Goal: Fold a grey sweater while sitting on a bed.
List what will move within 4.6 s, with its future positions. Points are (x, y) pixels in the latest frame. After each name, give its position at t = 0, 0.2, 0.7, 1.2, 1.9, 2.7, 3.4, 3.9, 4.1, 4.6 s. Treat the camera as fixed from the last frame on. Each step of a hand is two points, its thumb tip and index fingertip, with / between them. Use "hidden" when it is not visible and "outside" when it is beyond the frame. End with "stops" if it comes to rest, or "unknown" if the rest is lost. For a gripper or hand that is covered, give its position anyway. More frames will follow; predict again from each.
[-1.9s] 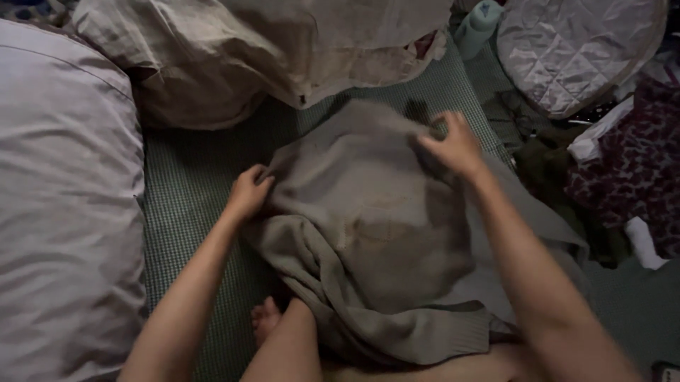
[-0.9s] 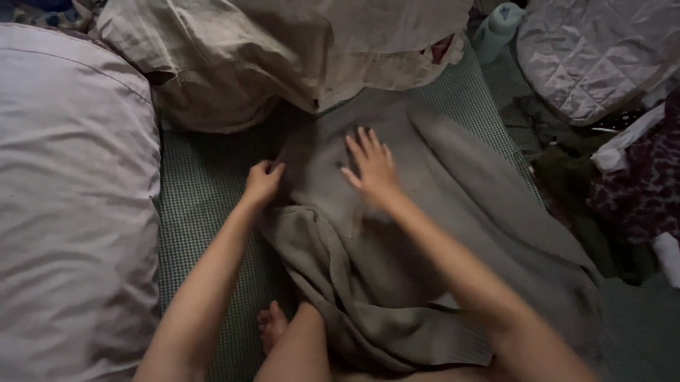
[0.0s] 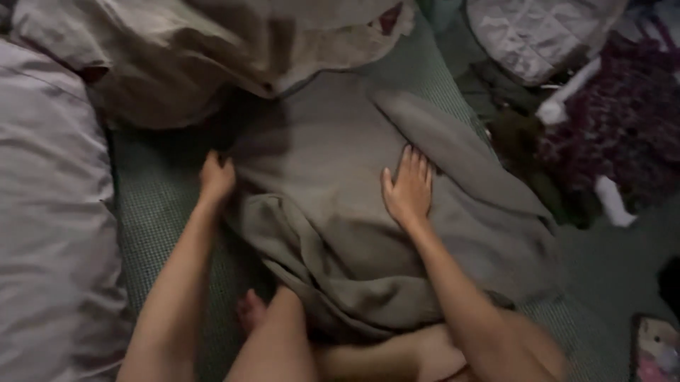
grey sweater: (367, 212) (365, 205) (371, 210) (379, 208) (407, 228) (419, 217) (422, 212) (411, 196) (409, 190) (412, 203)
left hand: (229, 157)/(217, 150) (229, 155)/(220, 148) (326, 202)/(322, 169) (335, 199)/(329, 163) (431, 193)/(461, 175) (451, 99)/(447, 91) (471, 123)/(483, 116) (491, 251)/(507, 219) (483, 256)/(494, 223) (484, 323)/(491, 287)
right hand: (385, 170)/(411, 146) (415, 201)/(447, 182) (395, 186)/(418, 160) (458, 211)/(490, 196) (536, 263)/(555, 265) (555, 294)/(554, 288) (599, 270)/(589, 272) (540, 279)/(543, 292) (549, 279)/(547, 280) (555, 285)/(576, 282)

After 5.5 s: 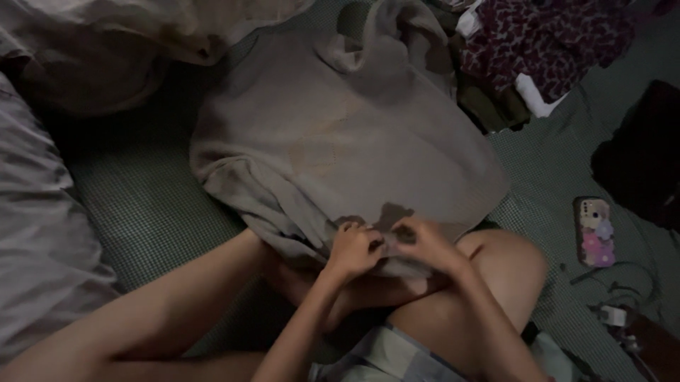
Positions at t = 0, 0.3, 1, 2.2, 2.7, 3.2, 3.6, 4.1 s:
grey sweater: (345, 143) (341, 144) outside stops
left hand: (379, 246)/(377, 239) (374, 236)/(373, 233) (403, 247)/(407, 242) outside outside outside outside outside
right hand: (395, 245)/(394, 228) (393, 245)/(397, 227) (434, 221)/(431, 242) outside outside outside outside outside/(123, 365)

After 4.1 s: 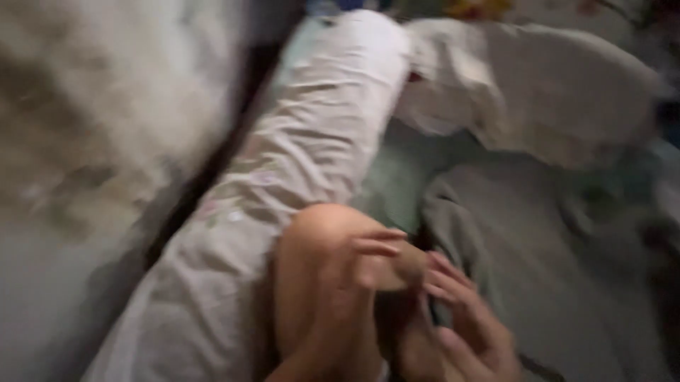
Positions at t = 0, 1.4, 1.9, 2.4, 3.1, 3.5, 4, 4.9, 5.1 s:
grey sweater: (531, 271) (552, 316) (559, 323) (539, 321) (538, 313) (530, 309) (541, 312) (570, 324) (560, 316)
left hand: (360, 252)/(378, 250) (450, 307)/(449, 302) (435, 345)/(419, 338) (478, 301)/(456, 297) (445, 237)/(420, 216) (433, 222)/(416, 224) (461, 224)/(452, 233) (524, 212)/(525, 221) (539, 226)/(527, 217)
right hand: (451, 325)/(445, 274) outside outside outside (468, 375)/(493, 357) (466, 355)/(469, 352) outside outside outside

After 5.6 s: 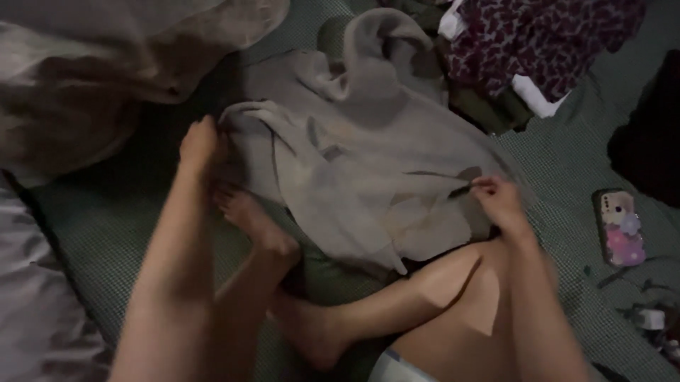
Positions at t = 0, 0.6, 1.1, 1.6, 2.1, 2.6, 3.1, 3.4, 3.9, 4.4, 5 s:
grey sweater: (361, 154) (349, 146) (330, 152) (310, 134) (308, 129) (316, 113) (310, 112) (322, 111) (331, 134) (338, 138) (328, 144)
left hand: (223, 134)/(213, 127) (222, 155)/(189, 136) (211, 163)/(196, 150) (201, 186)/(186, 177) (199, 186)/(174, 177) (193, 190)/(179, 185) (194, 183)/(181, 183) (176, 179)/(179, 182) (205, 194)/(195, 198) (211, 186)/(206, 185) (177, 189)/(186, 193)
right hand: (473, 190)/(475, 183) (507, 180)/(542, 167) (448, 198)/(475, 162) (420, 83)/(432, 51) (368, 228)/(377, 224) (440, 3)/outside (426, 138)/(438, 157) (489, 165)/(488, 178) (482, 181)/(508, 170) (515, 192)/(522, 185) (505, 189)/(506, 187)

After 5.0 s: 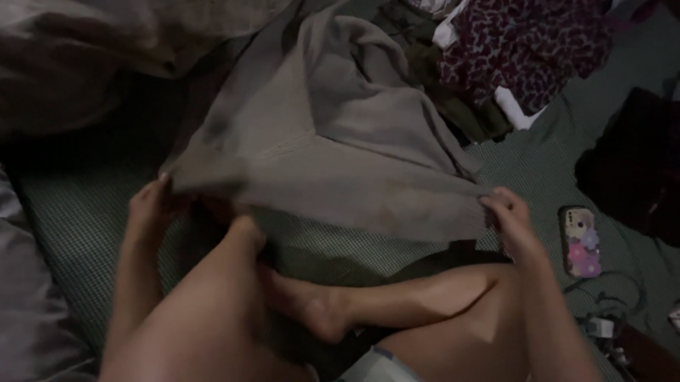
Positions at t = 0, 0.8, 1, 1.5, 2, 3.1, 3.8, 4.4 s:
grey sweater: (324, 143) (327, 156) (330, 151) (334, 155) (333, 155) (328, 148) (330, 141) (328, 122)
left hand: (167, 176)/(175, 182) (186, 195)/(169, 187) (181, 195)/(163, 185) (184, 190)/(163, 183) (174, 174)/(135, 156) (290, 187)/(286, 153) (276, 183)/(275, 149) (257, 195)/(258, 166)
right hand: (484, 197)/(484, 195) (460, 237)/(464, 240) (464, 242)/(463, 239) (465, 212)/(473, 212) (461, 172)/(470, 159) (396, 150)/(397, 124) (537, 220)/(534, 208) (378, 205)/(382, 179)

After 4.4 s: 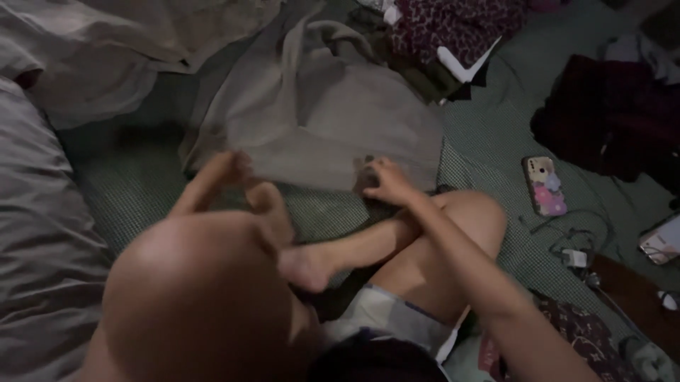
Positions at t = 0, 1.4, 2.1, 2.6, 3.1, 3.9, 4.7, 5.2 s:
grey sweater: (313, 117) (320, 113) (313, 93) (299, 91) (316, 132) (319, 115) (316, 99) (340, 147)
left hand: (255, 185)/(255, 160) (238, 163)/(238, 161) (216, 126)/(218, 122) (194, 128)/(191, 119) (278, 185)/(281, 167) (277, 171)/(267, 151) (239, 131)/(237, 125) (228, 177)/(223, 173)
right hand: (365, 188)/(367, 164) (389, 179)/(382, 166) (430, 130)/(420, 118) (416, 143)/(408, 136) (387, 173)/(388, 180) (385, 159)/(384, 147) (412, 155)/(415, 147) (433, 205)/(436, 197)

